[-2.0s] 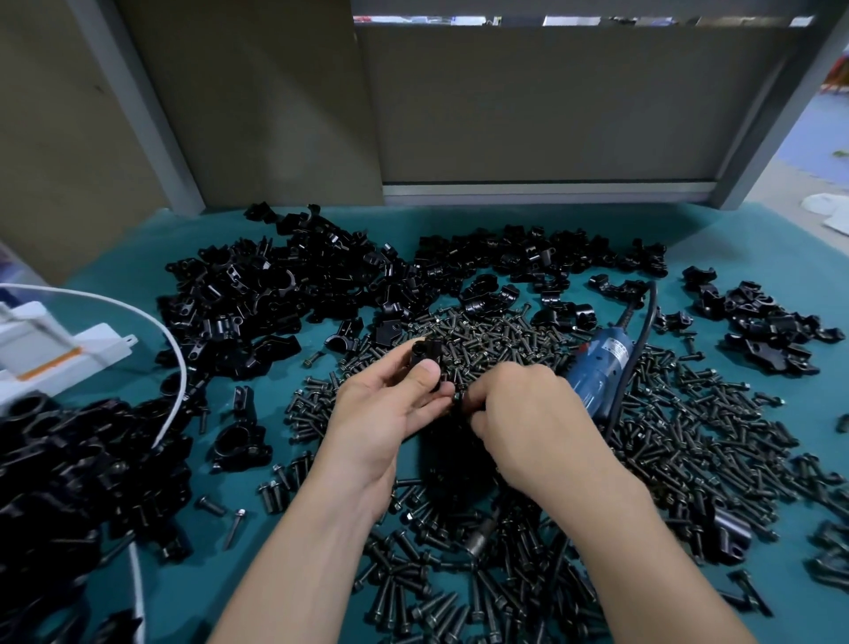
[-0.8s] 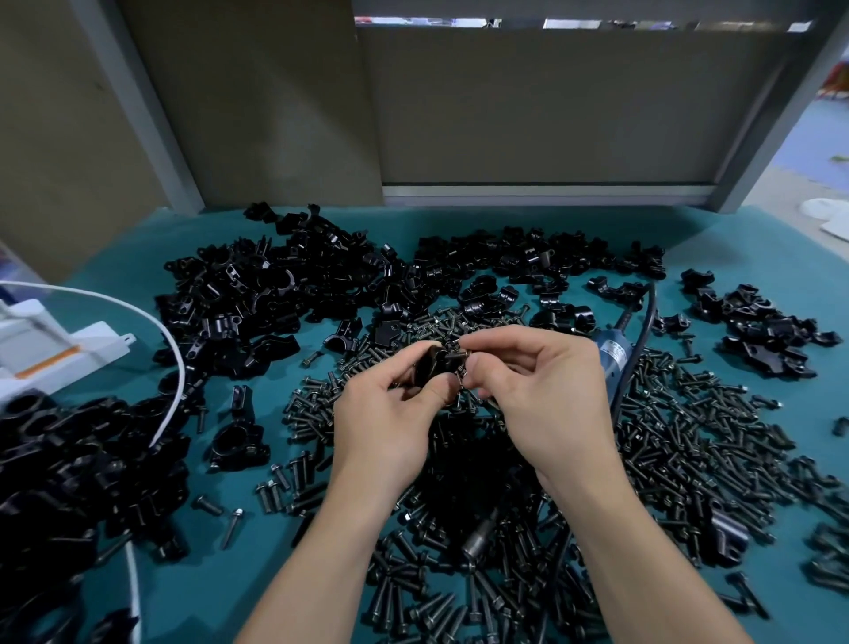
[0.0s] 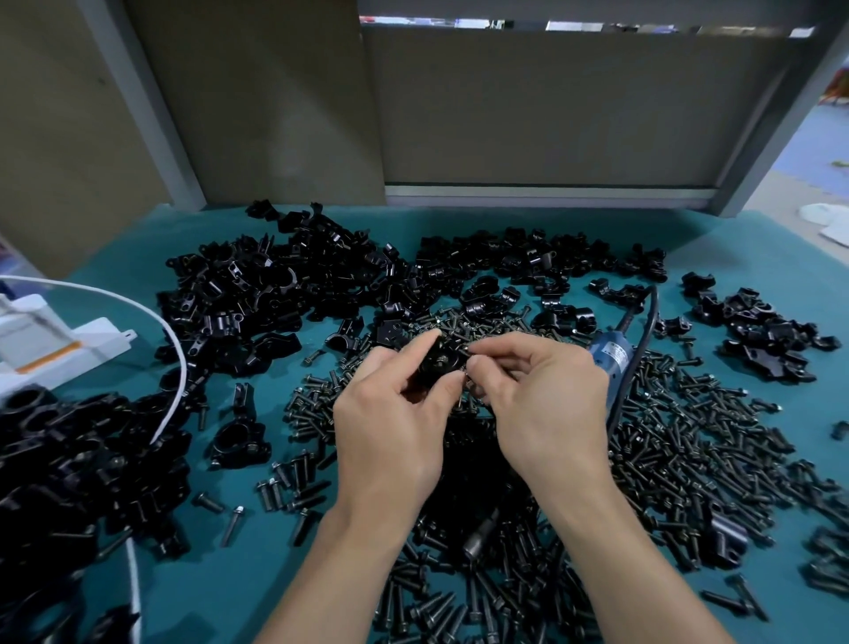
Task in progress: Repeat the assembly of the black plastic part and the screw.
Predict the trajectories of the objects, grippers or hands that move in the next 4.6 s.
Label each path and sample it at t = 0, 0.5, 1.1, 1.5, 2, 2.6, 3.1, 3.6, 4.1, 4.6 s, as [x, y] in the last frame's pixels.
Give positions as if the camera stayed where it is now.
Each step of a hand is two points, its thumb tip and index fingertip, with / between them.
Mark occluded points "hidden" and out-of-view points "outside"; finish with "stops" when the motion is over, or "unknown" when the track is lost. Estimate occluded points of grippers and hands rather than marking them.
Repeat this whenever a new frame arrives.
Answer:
black plastic clamp: [439, 361] [447, 362] [446, 361] [444, 359] [437, 357] [443, 357] [439, 359] [440, 360] [434, 337] [436, 349]
left hand: [459, 374]/[431, 324] [459, 376]/[443, 322] [464, 369]/[441, 313] [453, 370]/[441, 321] [457, 371]/[436, 319] [466, 373]/[439, 317] [454, 375]/[432, 320] [451, 378]/[435, 322] [446, 341]/[401, 287] [450, 360]/[450, 329]
right hand: [473, 353]/[467, 355] [466, 353]/[470, 366] [470, 357]/[471, 359] [466, 350]/[467, 364] [463, 347]/[468, 386] [474, 342]/[481, 376] [462, 352]/[472, 374] [465, 356]/[467, 379] [481, 337]/[473, 353] [487, 334]/[486, 388]

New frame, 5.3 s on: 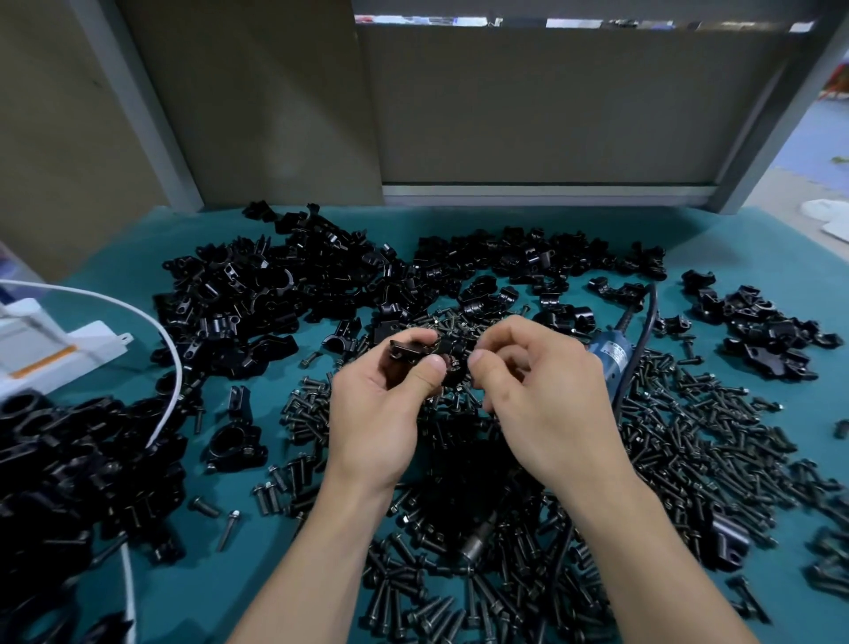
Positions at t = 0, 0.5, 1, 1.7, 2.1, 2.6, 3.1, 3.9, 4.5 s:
black plastic clamp: [432, 355] [445, 369] [455, 364] [439, 367] [421, 368] [415, 371] [407, 371] [399, 375] [404, 368]
blue electric screwdriver: [609, 364] [609, 364] [609, 364] [609, 364] [572, 397] [581, 374] [605, 279] stops
left hand: [439, 358]/[440, 332] [440, 355]/[449, 393] [471, 368]/[467, 347] [429, 359]/[441, 349] [440, 375]/[431, 357] [435, 380]/[419, 356] [430, 376]/[414, 352] [437, 376]/[405, 362] [435, 363]/[422, 341]
right hand: [476, 349]/[478, 368] [477, 364]/[487, 368] [499, 326]/[519, 395] [543, 306]/[543, 373] [510, 389]/[595, 381] [546, 400]/[542, 352] [557, 250]/[564, 244] [560, 263]/[587, 252] [557, 262]/[589, 248]

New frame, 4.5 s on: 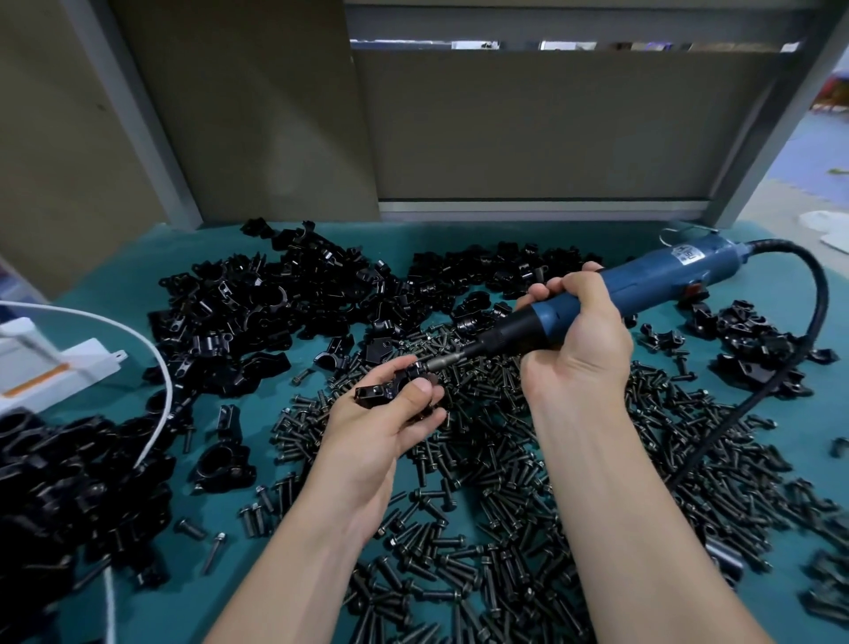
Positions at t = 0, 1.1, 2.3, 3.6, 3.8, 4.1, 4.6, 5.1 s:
black plastic clamp: [394, 386] [402, 397] [405, 405] [307, 386] [299, 385] [323, 375] [329, 367] [334, 364]
blue electric screwdriver: [590, 300] [592, 293] [591, 278] [545, 347] [534, 365] [487, 388] [507, 405] [507, 405]
left hand: [424, 382]/[413, 358] [425, 395]/[437, 393] [420, 393]/[443, 402] [312, 367]/[325, 366] [326, 360]/[328, 361] [349, 355]/[332, 350] [357, 355]/[330, 351] [359, 353]/[335, 349]
right hand: [546, 281]/[578, 266] [534, 283]/[567, 265] [525, 278]/[553, 245] [567, 302]/[555, 311] [533, 344]/[548, 327] [508, 388]/[499, 385] [451, 460]/[437, 450] [472, 433]/[449, 438]

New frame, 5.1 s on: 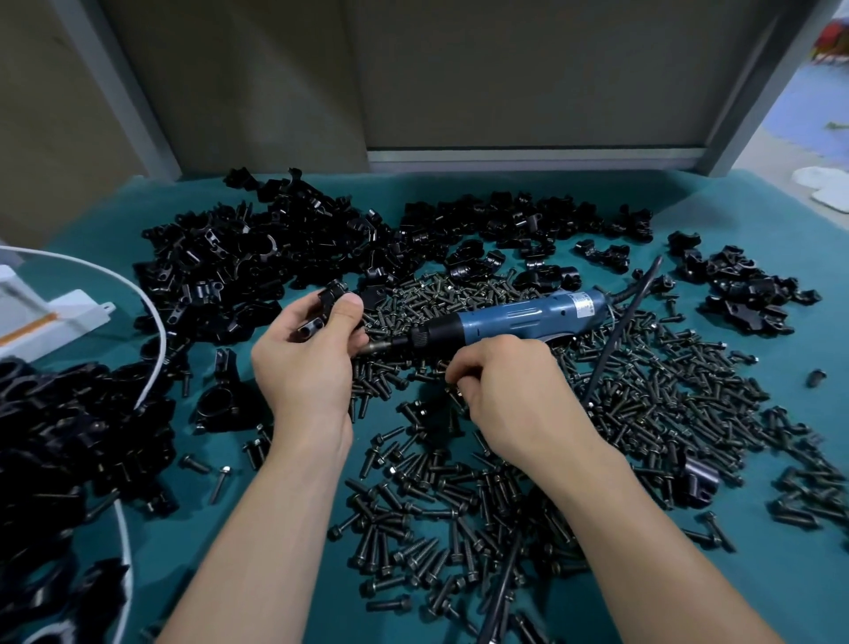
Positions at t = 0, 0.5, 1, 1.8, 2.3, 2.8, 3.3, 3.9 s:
black plastic clamp: [329, 307] [355, 309] [357, 310] [430, 332] [419, 327] [427, 332] [431, 334] [432, 337]
left hand: [354, 296]/[329, 292] [375, 315]/[359, 296] [372, 320]/[357, 295] [411, 321]/[437, 329] [427, 339]/[439, 321] [432, 339]/[441, 327] [446, 349]/[454, 321] [451, 349]/[461, 329]
right hand: [468, 374]/[445, 379] [415, 404]/[413, 398] [425, 382]/[421, 399] [483, 352]/[484, 326] [465, 342]/[473, 325] [475, 340]/[475, 336] [465, 326]/[484, 382] [462, 341]/[473, 376]

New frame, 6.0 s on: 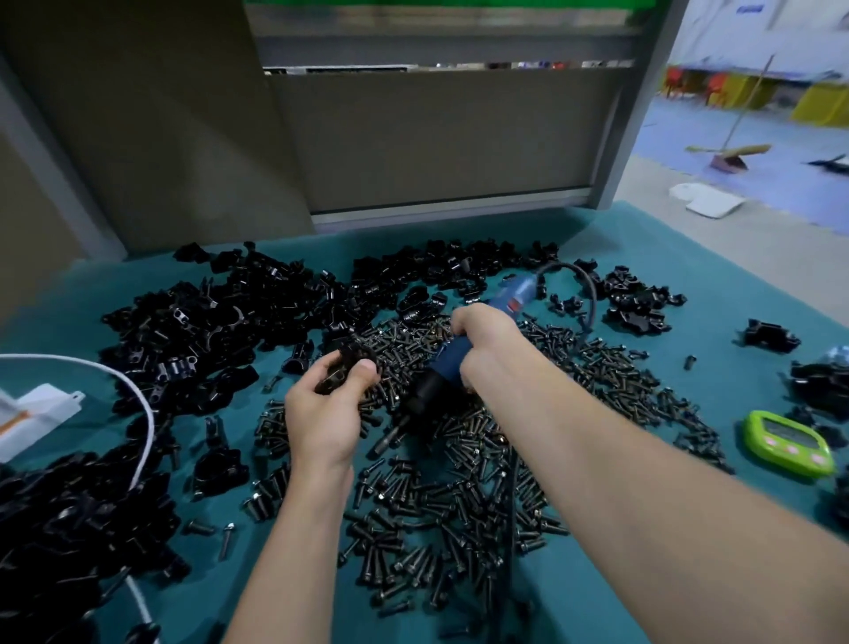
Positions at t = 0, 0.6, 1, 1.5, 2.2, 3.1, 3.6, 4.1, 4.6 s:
black plastic clamp: [344, 360] [375, 367] [388, 377] [379, 384] [365, 372] [375, 376] [349, 391] [371, 411] [377, 389]
blue electric screwdriver: [455, 356] [522, 325] [530, 335] [522, 338] [528, 336] [524, 338] stops
left hand: [370, 361]/[355, 348] [386, 382]/[372, 363] [394, 394]/[395, 376] [386, 383]/[389, 391] [359, 399]/[351, 343] [376, 369]/[393, 381] [372, 359]/[377, 382] [357, 429]/[374, 390] [409, 388]/[382, 382]
right hand: [448, 328]/[461, 327] [498, 290]/[510, 298] [516, 303]/[528, 308] [512, 307]/[524, 307] [516, 302]/[529, 306] [510, 307]/[521, 307] stops

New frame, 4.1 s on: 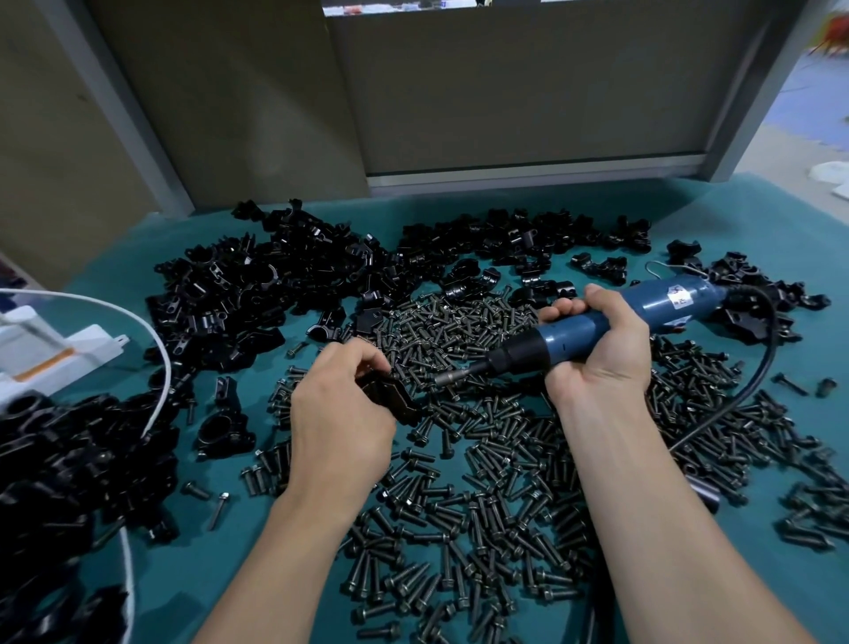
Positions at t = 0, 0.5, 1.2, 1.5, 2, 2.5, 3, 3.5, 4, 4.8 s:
black plastic clamp: [389, 394] [396, 372] [399, 350] [402, 347] [390, 374] [392, 367] [399, 368] [395, 385] [384, 386] [382, 391]
blue electric screwdriver: [580, 333] [578, 333] [576, 334] [576, 334] [579, 332] [586, 332] [586, 333] [580, 328] [562, 331] [559, 332]
left hand: [374, 412]/[392, 372] [434, 375]/[403, 364] [403, 380]/[419, 349] [398, 370]/[421, 354] [413, 370]/[406, 348] [394, 357]/[397, 360] [403, 356]/[407, 368] [391, 374]/[408, 411] [365, 372]/[371, 419] [363, 371]/[360, 419]

